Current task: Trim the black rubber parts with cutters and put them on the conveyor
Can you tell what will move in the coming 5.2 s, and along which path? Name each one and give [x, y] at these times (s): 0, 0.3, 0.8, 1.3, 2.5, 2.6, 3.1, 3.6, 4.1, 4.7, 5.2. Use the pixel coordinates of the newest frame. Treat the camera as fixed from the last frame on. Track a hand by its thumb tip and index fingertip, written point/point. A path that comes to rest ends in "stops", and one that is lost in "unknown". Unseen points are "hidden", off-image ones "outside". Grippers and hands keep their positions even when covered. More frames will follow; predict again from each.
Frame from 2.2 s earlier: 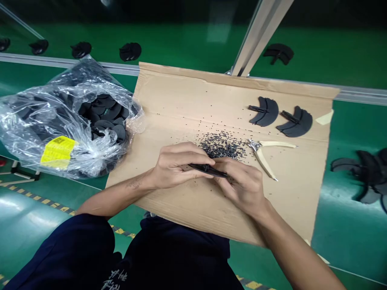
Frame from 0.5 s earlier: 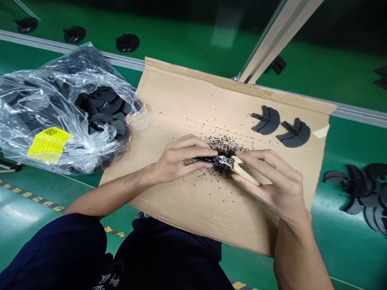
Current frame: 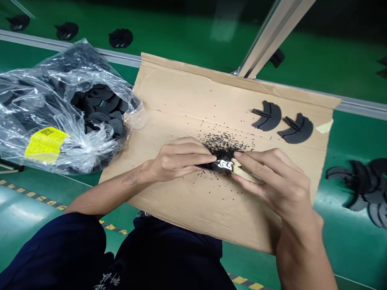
cream-handled cutters: [237, 168] [239, 165] [242, 158] [229, 172] [238, 164] [237, 165] [236, 164] [240, 161] [245, 157] [272, 154] [271, 158]
black rubber part assembly: [209, 165] [208, 161] [203, 149] [212, 152] [209, 161] [209, 162] [210, 158] [210, 162] [210, 154] [204, 56] [217, 44]
black curved rubber part: [277, 58] [277, 58] [277, 58] [277, 58] [277, 58] [277, 58] [277, 58] [277, 58] [277, 58] [277, 58] [259, 43]
left hand: [209, 168]/[218, 160] [210, 167]/[217, 156] [209, 153]/[208, 141] [211, 157]/[210, 145] [204, 156]/[217, 153] [205, 157]/[217, 154] [210, 162]/[219, 152] [207, 162]/[223, 152] [209, 157]/[216, 146] [205, 42]/[206, 52] [228, 50]/[222, 41]
right hand: [234, 173]/[230, 155] [235, 170]/[234, 152] [229, 166]/[234, 145] [216, 179]/[221, 158] [232, 164]/[232, 148] [232, 165]/[233, 148] [229, 166]/[226, 156] [233, 163]/[232, 152] [237, 159]/[241, 145] [265, 149]/[266, 142] [255, 153]/[262, 150]

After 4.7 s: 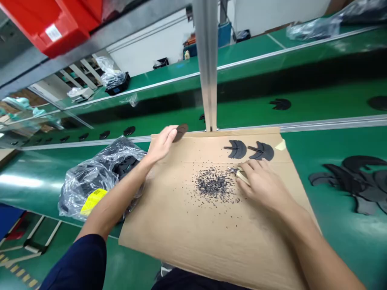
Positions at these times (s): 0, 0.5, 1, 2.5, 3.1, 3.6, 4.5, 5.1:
black rubber part assembly: [180, 131] [192, 121] hidden [154, 130] stops
black curved rubber part: [202, 118] [197, 120] [190, 122] [210, 193] [217, 178] [215, 179] [209, 185] [205, 187]
black rubber disc: hidden hidden hidden hidden [133, 162] [126, 160] [188, 180] [195, 188]
left hand: [176, 129]/[180, 129] [196, 123]/[192, 120] [183, 125]/[183, 126] [200, 190]/[207, 187] [130, 160]/[131, 158] [122, 158]/[125, 154] [191, 175]/[191, 168] [201, 184]/[196, 174]
right hand: [236, 173]/[238, 168] [231, 177]/[237, 174] [231, 173]/[230, 171] [215, 190]/[206, 182] [212, 175]/[214, 171] [210, 178]/[212, 175] [207, 184]/[208, 180] [201, 188]/[209, 189]

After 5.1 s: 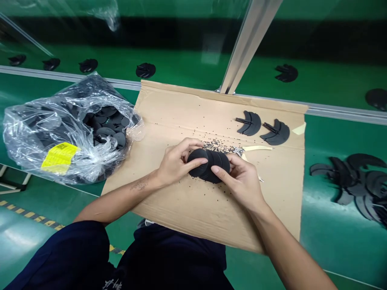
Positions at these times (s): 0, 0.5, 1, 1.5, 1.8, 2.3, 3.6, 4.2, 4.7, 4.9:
cream-handled cutters: [248, 154] [248, 154] [248, 154] [248, 154] [248, 154] [248, 154] [243, 155] [236, 156] [221, 164] [221, 164]
black curved rubber part: [216, 166] [213, 169] [212, 170] [213, 165] [208, 168] [208, 173] [199, 164] stops
black rubber disc: [199, 162] [201, 166] [201, 166] [206, 163] [203, 167] [203, 173] [195, 165] stops
left hand: [206, 159]/[202, 145] [211, 164]/[212, 153] [211, 165]/[213, 154] [211, 166]/[208, 153] [209, 172]/[209, 162] [207, 175]/[215, 166] [203, 166]/[206, 160] [203, 164]/[205, 156] [205, 169]/[206, 158] [203, 168]/[206, 159]
right hand: [210, 166]/[215, 165] [203, 172]/[213, 171] [202, 170]/[212, 171] [209, 166]/[215, 167] [209, 170]/[207, 168] [209, 173]/[208, 175] [240, 160]/[240, 144] [235, 162]/[233, 145] [220, 170]/[219, 152] [221, 170]/[219, 153]

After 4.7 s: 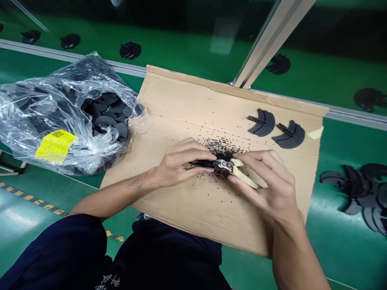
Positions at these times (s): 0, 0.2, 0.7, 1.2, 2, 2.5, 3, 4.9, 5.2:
cream-handled cutters: [236, 168] [236, 169] [243, 164] [231, 178] [241, 170] [240, 173] [240, 174] [268, 159] [265, 163]
black curved rubber part: [206, 164] [206, 165] [210, 163] [218, 156] [212, 170] [212, 174] [211, 175] [173, 52] [173, 52]
black rubber disc: [202, 164] [203, 165] [205, 163] [216, 156] [210, 170] [209, 173] [209, 175] [173, 52] [173, 52]
black curved rubber part: [279, 64] [279, 64] [279, 64] [279, 64] [279, 64] [279, 64] [279, 64] hidden [222, 99]
left hand: [214, 171]/[217, 159] [212, 170]/[217, 161] [214, 170]/[218, 158] [205, 160]/[217, 153] [211, 168]/[216, 161] [211, 170]/[217, 167] [210, 172]/[217, 167] unknown
right hand: [229, 173]/[232, 154] [230, 173]/[232, 155] [232, 171]/[233, 157] [222, 180]/[223, 164] [232, 172]/[237, 155] [234, 173]/[236, 158] [233, 171]/[239, 161] [261, 155]/[260, 152] [242, 160]/[243, 135]

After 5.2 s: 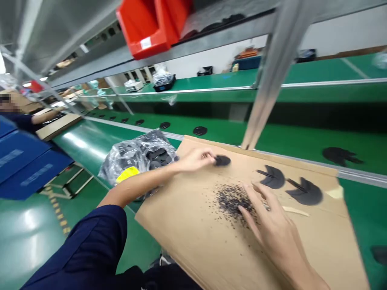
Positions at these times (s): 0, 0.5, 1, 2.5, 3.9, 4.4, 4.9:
black curved rubber part: [221, 160] [229, 202] [230, 205] [223, 208] [217, 215] [220, 213] [214, 207]
black rubber disc: hidden [158, 156] [199, 170] [213, 204] [213, 214] [216, 213] [211, 208]
left hand: [212, 159]/[214, 159] [160, 160]/[162, 163] [194, 170]/[190, 169] [221, 201]/[220, 194] [221, 219]/[224, 209] [222, 220]/[224, 209] [220, 215]/[223, 206]
right hand: [242, 203]/[240, 183] [226, 199]/[224, 195] [228, 199]/[226, 199] [217, 209]/[223, 213] [222, 214]/[220, 219] [220, 214]/[219, 220] [223, 211]/[222, 208]

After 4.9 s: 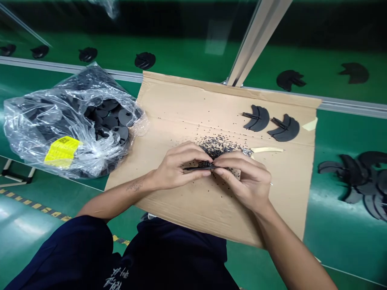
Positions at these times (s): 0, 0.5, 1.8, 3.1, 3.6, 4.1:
cream-handled cutters: [256, 153] [256, 153] [228, 162] [222, 179] [234, 162] [231, 168]
black curved rubber part: [203, 167] [200, 177] [205, 156] [209, 163] [207, 162] [208, 166]
black rubber disc: [198, 168] [197, 179] [202, 155] [206, 162] [204, 161] [205, 165]
left hand: [211, 174]/[214, 162] [208, 173]/[207, 172] [205, 159]/[210, 150] [208, 166]/[213, 157] [199, 157]/[210, 153] [205, 165]/[211, 158]
right hand: [213, 168]/[212, 165] [212, 172]/[210, 171] [224, 169]/[222, 149] [217, 173]/[213, 166] [227, 167]/[227, 146] [225, 168]/[222, 153]

